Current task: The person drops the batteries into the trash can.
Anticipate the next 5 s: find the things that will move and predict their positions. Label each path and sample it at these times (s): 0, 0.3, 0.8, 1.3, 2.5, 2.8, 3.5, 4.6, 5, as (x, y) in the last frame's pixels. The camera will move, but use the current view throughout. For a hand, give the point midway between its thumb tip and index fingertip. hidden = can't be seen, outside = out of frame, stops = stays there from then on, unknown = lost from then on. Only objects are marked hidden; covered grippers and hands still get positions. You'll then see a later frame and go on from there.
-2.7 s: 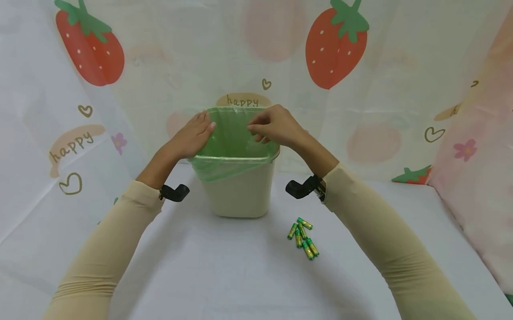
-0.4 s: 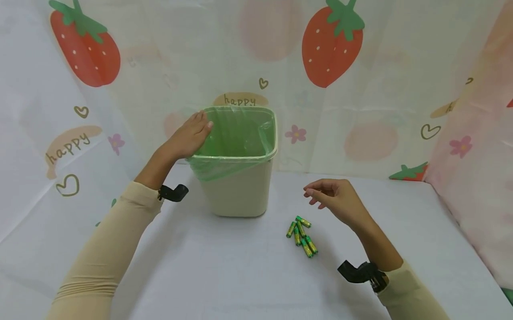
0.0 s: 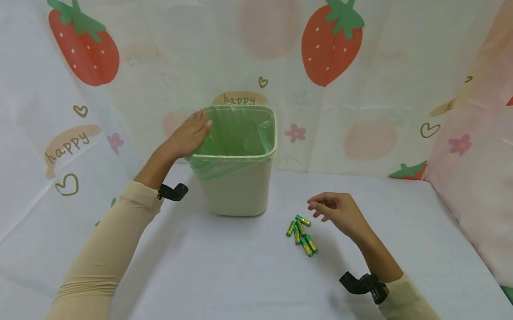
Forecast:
green and yellow battery: (303, 220) (303, 220) (303, 220) (302, 219) (304, 217) (304, 208) (297, 183) (290, 150) (281, 139)
right hand: (302, 201) (303, 207) (303, 212) (300, 216) (301, 216) (301, 207) (296, 183) (291, 150) (280, 136)

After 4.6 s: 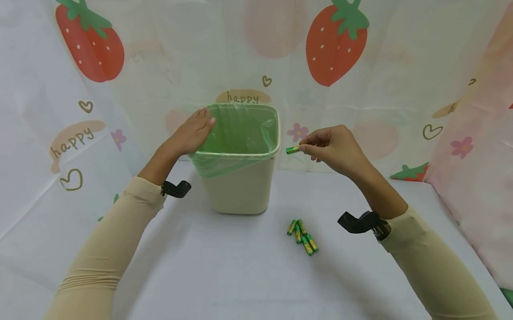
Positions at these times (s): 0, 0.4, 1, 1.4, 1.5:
green and yellow battery: (293, 149) (286, 138) (262, 129) (255, 127) (254, 128)
right hand: (294, 149) (284, 135) (260, 126) (253, 125) (252, 125)

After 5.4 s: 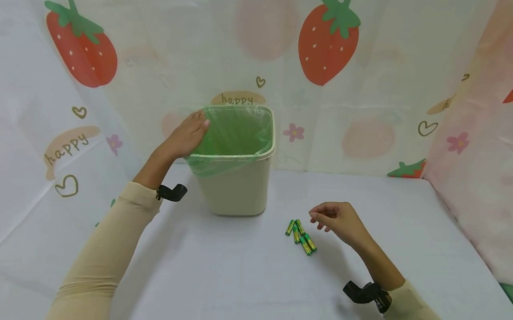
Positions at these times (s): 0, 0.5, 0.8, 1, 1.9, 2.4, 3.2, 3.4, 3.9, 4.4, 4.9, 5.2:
green and yellow battery: (310, 242) (310, 242) (310, 242) (310, 242) (309, 242) (309, 242) (312, 216) (312, 207) (311, 182) (302, 157) (285, 135) (266, 127)
right hand: (303, 212) (304, 228) (304, 232) (303, 233) (306, 241) (306, 240) (306, 214) (307, 206) (304, 180) (296, 154) (279, 132) (266, 126)

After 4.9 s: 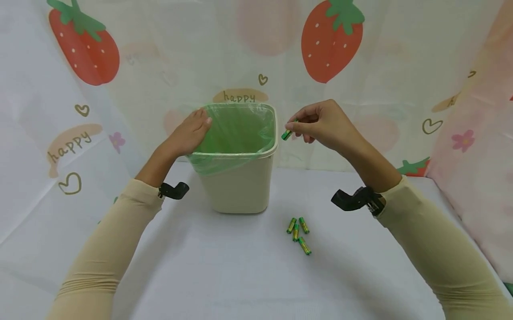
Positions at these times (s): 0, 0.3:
green and yellow battery: (288, 133) (269, 125)
right hand: (282, 130) (269, 124)

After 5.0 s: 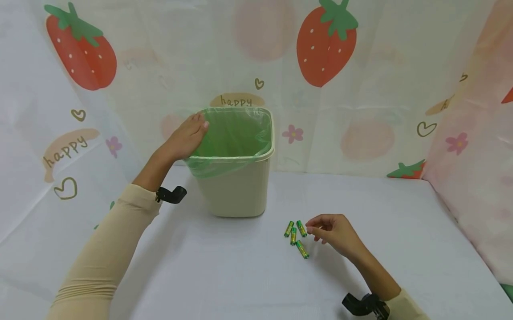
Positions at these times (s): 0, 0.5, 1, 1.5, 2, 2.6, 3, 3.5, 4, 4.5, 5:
green and yellow battery: (302, 249) (302, 249) (302, 249) (301, 249) (300, 249) (301, 249) (299, 248) (298, 241) (296, 223) (292, 195) (280, 163)
right hand: (300, 224) (299, 234) (297, 241) (296, 244) (297, 247) (299, 247) (296, 244) (295, 237) (294, 221) (291, 196) (282, 167)

